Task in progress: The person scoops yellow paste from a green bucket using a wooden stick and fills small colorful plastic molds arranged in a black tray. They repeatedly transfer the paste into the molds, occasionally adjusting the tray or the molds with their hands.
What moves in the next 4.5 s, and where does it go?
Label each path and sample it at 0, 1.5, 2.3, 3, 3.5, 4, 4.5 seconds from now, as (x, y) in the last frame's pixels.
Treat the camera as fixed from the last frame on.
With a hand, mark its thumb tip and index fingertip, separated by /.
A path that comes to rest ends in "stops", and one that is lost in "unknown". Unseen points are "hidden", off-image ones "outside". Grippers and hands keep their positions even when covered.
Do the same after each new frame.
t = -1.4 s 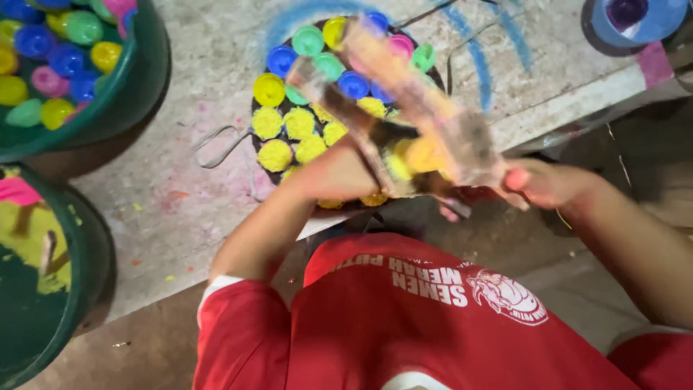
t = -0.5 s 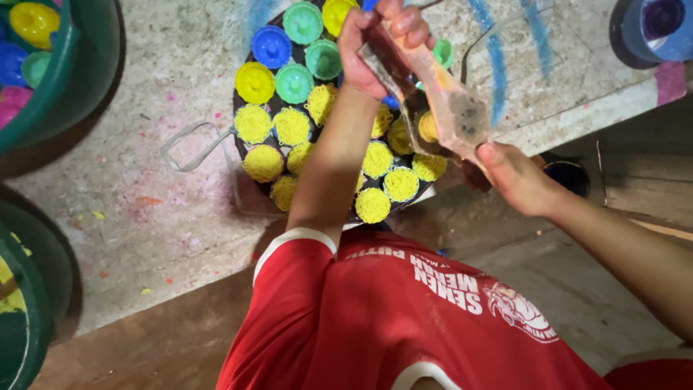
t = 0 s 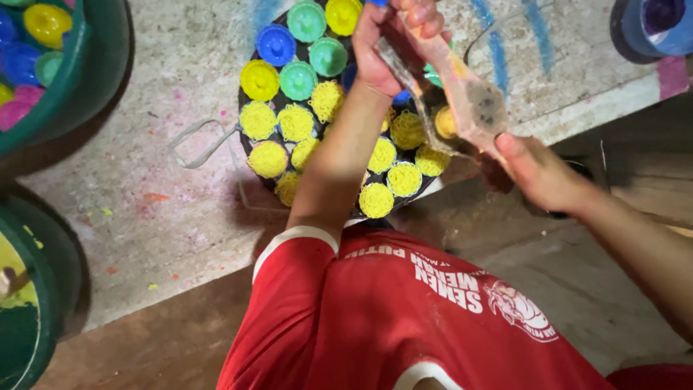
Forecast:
wooden dough press with brass tube: (463, 110) (436, 64) (432, 46) (447, 31) (487, 8) (393, 39) (377, 35)
left hand: (383, 8)/(398, 13) outside outside outside (396, 88)/(391, 51) outside outside
right hand: (502, 135)/(482, 166) (476, 74)/(478, 122) (466, 63)/(468, 101) (484, 50)/(487, 91) (517, 39)/(498, 76) (426, 37)/(440, 89) (404, 44)/(418, 70)

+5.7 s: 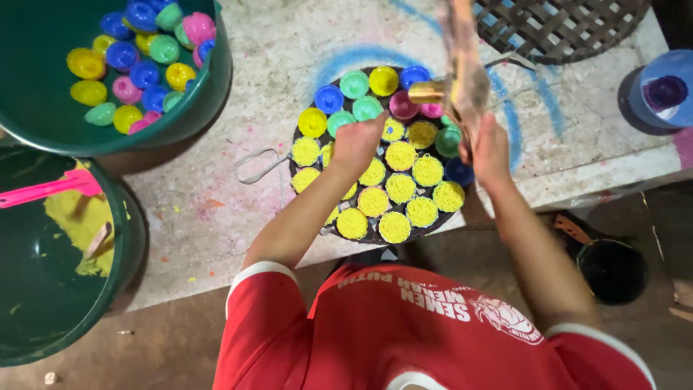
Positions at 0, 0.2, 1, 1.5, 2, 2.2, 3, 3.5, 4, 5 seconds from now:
wooden dough press with brass tube: (463, 87) (526, 135) (604, 223) (551, 243) outside outside outside outside outside outside
wooden stick: (97, 242) (97, 242) (97, 242) (97, 242) (97, 242) (97, 242) (90, 235) (137, 216) (141, 233) (63, 254)
left hand: (371, 134)/(383, 113) (378, 146)/(392, 130) (390, 158)/(393, 130) (415, 193)/(428, 152) (326, 386)/(351, 351) outside (7, 334)/outside outside outside (34, 328)/outside
right hand: (492, 117)/(464, 139) (540, 177)/(498, 170) (602, 267)/(561, 246) (551, 291)/(524, 280) outside/(362, 357) outside (61, 259)/(36, 246) (94, 265)/(101, 256) (90, 282)/(86, 276) outside

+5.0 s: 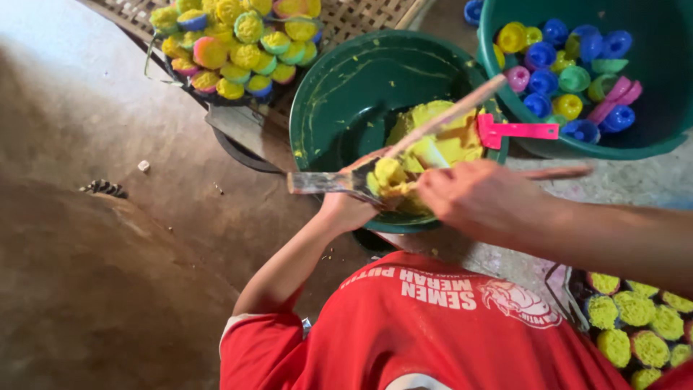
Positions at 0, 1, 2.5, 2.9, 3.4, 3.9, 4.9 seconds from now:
wooden dough press with brass tube: (379, 171) (370, 155) (359, 96) (430, 153) (650, 334) outside outside
wooden stick: (487, 180) (492, 182) (421, 159) (473, 197) (460, 156) stops
left hand: (397, 195)/(392, 150) (379, 174)/(372, 120) (373, 110)/(364, 77) (435, 202)/(453, 164) (593, 348)/(596, 314) outside outside
right hand: (446, 199)/(431, 179) (438, 180)/(432, 164) (434, 172)/(426, 148) (540, 187)/(516, 136) outside outside outside

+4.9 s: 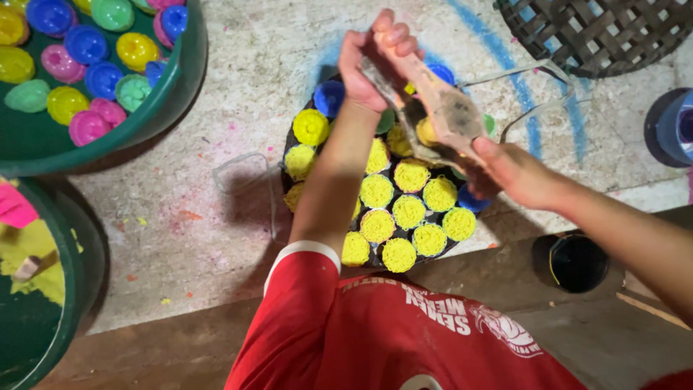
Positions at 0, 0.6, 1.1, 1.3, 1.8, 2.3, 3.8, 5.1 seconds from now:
wooden dough press with brass tube: (444, 121) (457, 103) (481, 83) (464, 96) (406, 87) (395, 87) (442, 56) (378, 96)
left hand: (365, 34)/(380, 31) (383, 11)/(414, 12) (395, 127)/(396, 90) (374, 80)/(393, 66) (297, 13)/(321, 23) (298, 13)/(316, 24) (363, 110)/(370, 71) (299, 46)/(308, 64)
right hand: (484, 138)/(470, 177) (495, 127)/(473, 155) (515, 115)/(483, 137) (505, 118)/(465, 143) (446, 89)/(445, 134) (428, 93)/(434, 136) (474, 73)/(464, 105) (398, 102)/(420, 118)

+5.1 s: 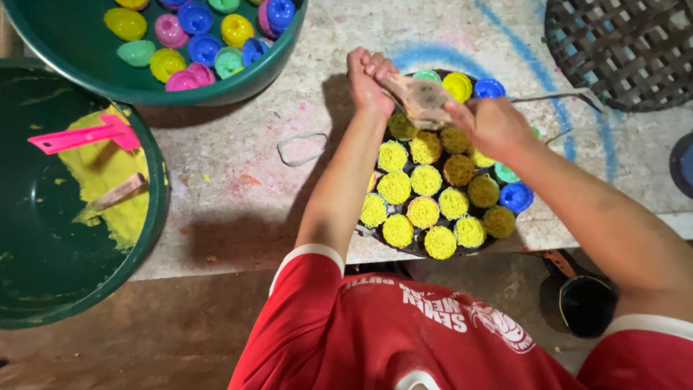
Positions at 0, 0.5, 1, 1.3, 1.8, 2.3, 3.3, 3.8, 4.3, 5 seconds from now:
wooden dough press with brass tube: (424, 100) (445, 82) (475, 83) (326, 281) outside outside outside outside outside (30, 313)
wooden stick: (115, 195) (115, 195) (115, 195) (115, 195) (115, 195) (115, 195) (165, 227) (141, 242) (72, 214) (97, 269)
left hand: (359, 46)/(363, 64) (385, 75)/(389, 90) (374, 144)/(382, 87) (340, 259)/(363, 217) outside outside/(22, 388) outside outside outside (78, 316)/(2, 296)
right hand: (445, 105)/(461, 126) (474, 99)/(467, 125) (503, 117)/(487, 130) (391, 332)/(406, 251) outside outside (130, 271)/(112, 266) (98, 287)/(83, 280) (22, 267)/(22, 253) (23, 355)/(1, 342)

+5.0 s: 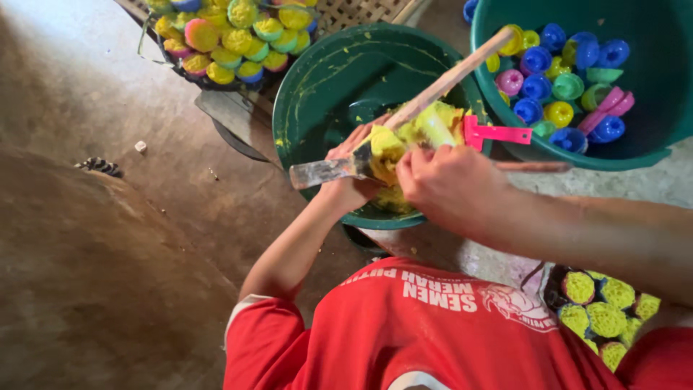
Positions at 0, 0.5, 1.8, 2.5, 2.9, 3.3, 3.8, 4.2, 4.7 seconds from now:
wooden dough press with brass tube: (379, 149) (365, 145) (341, 120) (354, 143) (365, 152) (339, 120) (348, 107) (359, 130) (562, 310)
wooden stick: (471, 166) (459, 165) (432, 144) (490, 169) (448, 174) (387, 130) (410, 162) (430, 188) (472, 182)
left hand: (389, 177)/(388, 128) (375, 169)/(374, 115) (353, 125)/(352, 108) (363, 163)/(358, 121) (368, 173)/(372, 127) (359, 122)/(331, 75) (364, 123)/(356, 89) (377, 171)/(380, 128) (514, 309)/(542, 291)
right hand: (423, 174)/(419, 156) (416, 174)/(407, 152) (432, 153)/(423, 142) (439, 179)/(433, 167) (406, 177)/(402, 163) (407, 160)/(387, 119) (408, 171)/(406, 151) (446, 185)/(452, 136) outside/(668, 386)

